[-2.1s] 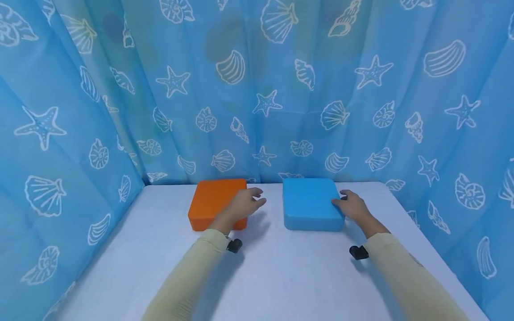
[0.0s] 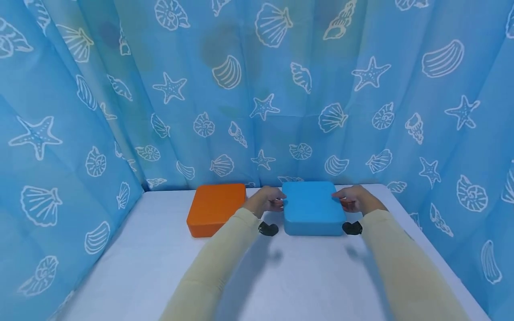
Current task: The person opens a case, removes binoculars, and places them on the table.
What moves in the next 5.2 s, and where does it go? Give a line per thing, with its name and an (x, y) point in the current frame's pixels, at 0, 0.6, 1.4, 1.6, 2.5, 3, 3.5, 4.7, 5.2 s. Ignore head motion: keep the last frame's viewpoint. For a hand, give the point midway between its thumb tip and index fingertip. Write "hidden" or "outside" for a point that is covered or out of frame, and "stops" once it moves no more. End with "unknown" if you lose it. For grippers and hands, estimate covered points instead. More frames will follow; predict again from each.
blue square lid: (312, 202) (310, 203) (307, 204) (307, 205) (309, 204) (309, 203) (311, 204) (315, 234) (319, 250)
left hand: (283, 195) (284, 201) (281, 200) (281, 201) (284, 196) (285, 196) (285, 197) (285, 221) (286, 237)
right hand: (335, 194) (334, 199) (332, 203) (333, 203) (333, 196) (332, 195) (335, 195) (343, 220) (347, 233)

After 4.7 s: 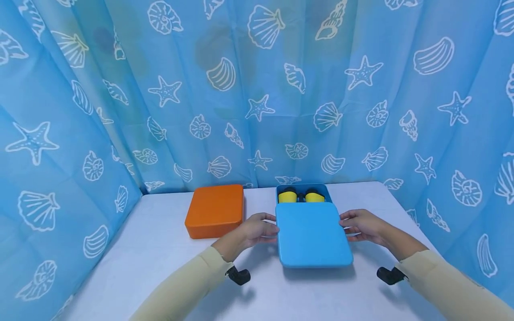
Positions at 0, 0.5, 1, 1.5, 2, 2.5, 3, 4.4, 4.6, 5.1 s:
blue square lid: (312, 233) (316, 248) (315, 266) (317, 275) (317, 277) (318, 280) stops
left hand: (282, 220) (283, 236) (282, 252) (284, 259) (284, 261) (284, 261) (284, 264) (289, 208) stops
right hand: (339, 218) (344, 231) (346, 248) (348, 255) (346, 258) (346, 260) (346, 261) (304, 196) (302, 196) (301, 200)

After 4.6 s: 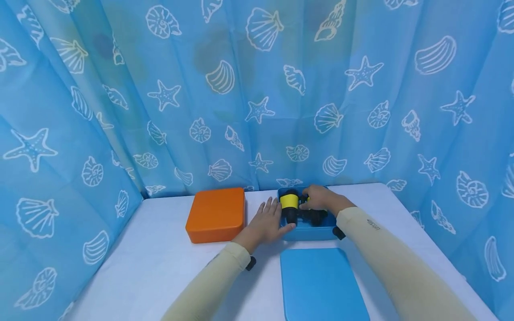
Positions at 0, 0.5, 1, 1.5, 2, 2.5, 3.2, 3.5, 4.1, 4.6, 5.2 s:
yellow and black binoculars: (303, 207) (303, 206) (303, 206) (304, 207) (307, 207) (306, 204) (306, 210) (305, 210) (304, 206) (317, 191) (356, 196)
right hand: (303, 199) (303, 202) (303, 204) (306, 202) (308, 202) (309, 201) (305, 207) (304, 206) (302, 201) (314, 190) (351, 193)

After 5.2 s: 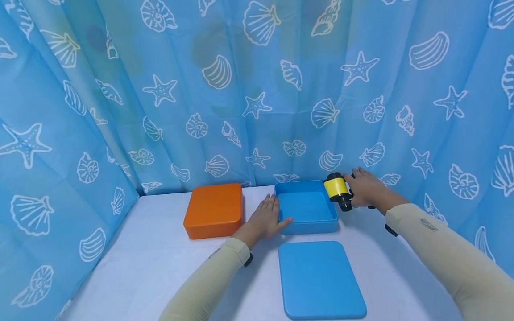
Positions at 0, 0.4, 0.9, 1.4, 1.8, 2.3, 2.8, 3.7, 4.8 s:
yellow and black binoculars: (352, 190) (363, 199) (366, 206) stops
right hand: (347, 188) (358, 198) (364, 204) (364, 206) (364, 204) (363, 203) (331, 189) (256, 188) (248, 194)

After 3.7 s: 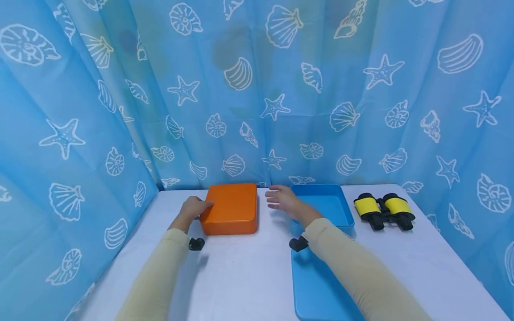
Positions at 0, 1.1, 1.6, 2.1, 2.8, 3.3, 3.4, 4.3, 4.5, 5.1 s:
orange square lid: (230, 202) (232, 203) (232, 203) (233, 202) (230, 206) (228, 221) (226, 227) (220, 267) (221, 274) (220, 278)
left hand: (213, 202) (213, 199) (213, 200) (214, 203) (213, 203) (208, 218) (206, 222) (197, 257) (197, 263) (199, 268)
right hand: (271, 189) (264, 194) (262, 198) (261, 202) (263, 197) (260, 210) (259, 214) (256, 256) (256, 262) (256, 265)

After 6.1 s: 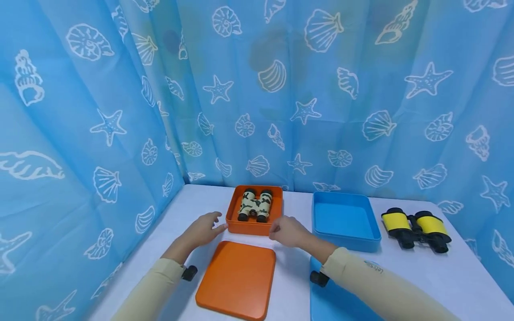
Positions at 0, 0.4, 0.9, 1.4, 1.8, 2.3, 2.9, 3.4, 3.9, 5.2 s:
camouflage binoculars: (255, 206) (255, 206) (252, 203) (251, 202) (252, 201) (257, 193) (284, 196) (321, 206) (358, 211) (428, 252)
left hand: (231, 219) (239, 207) stops
right hand: (273, 233) (267, 211) (259, 206) (257, 205) (256, 202) (260, 194) (286, 198) (319, 208) (353, 211) (416, 251)

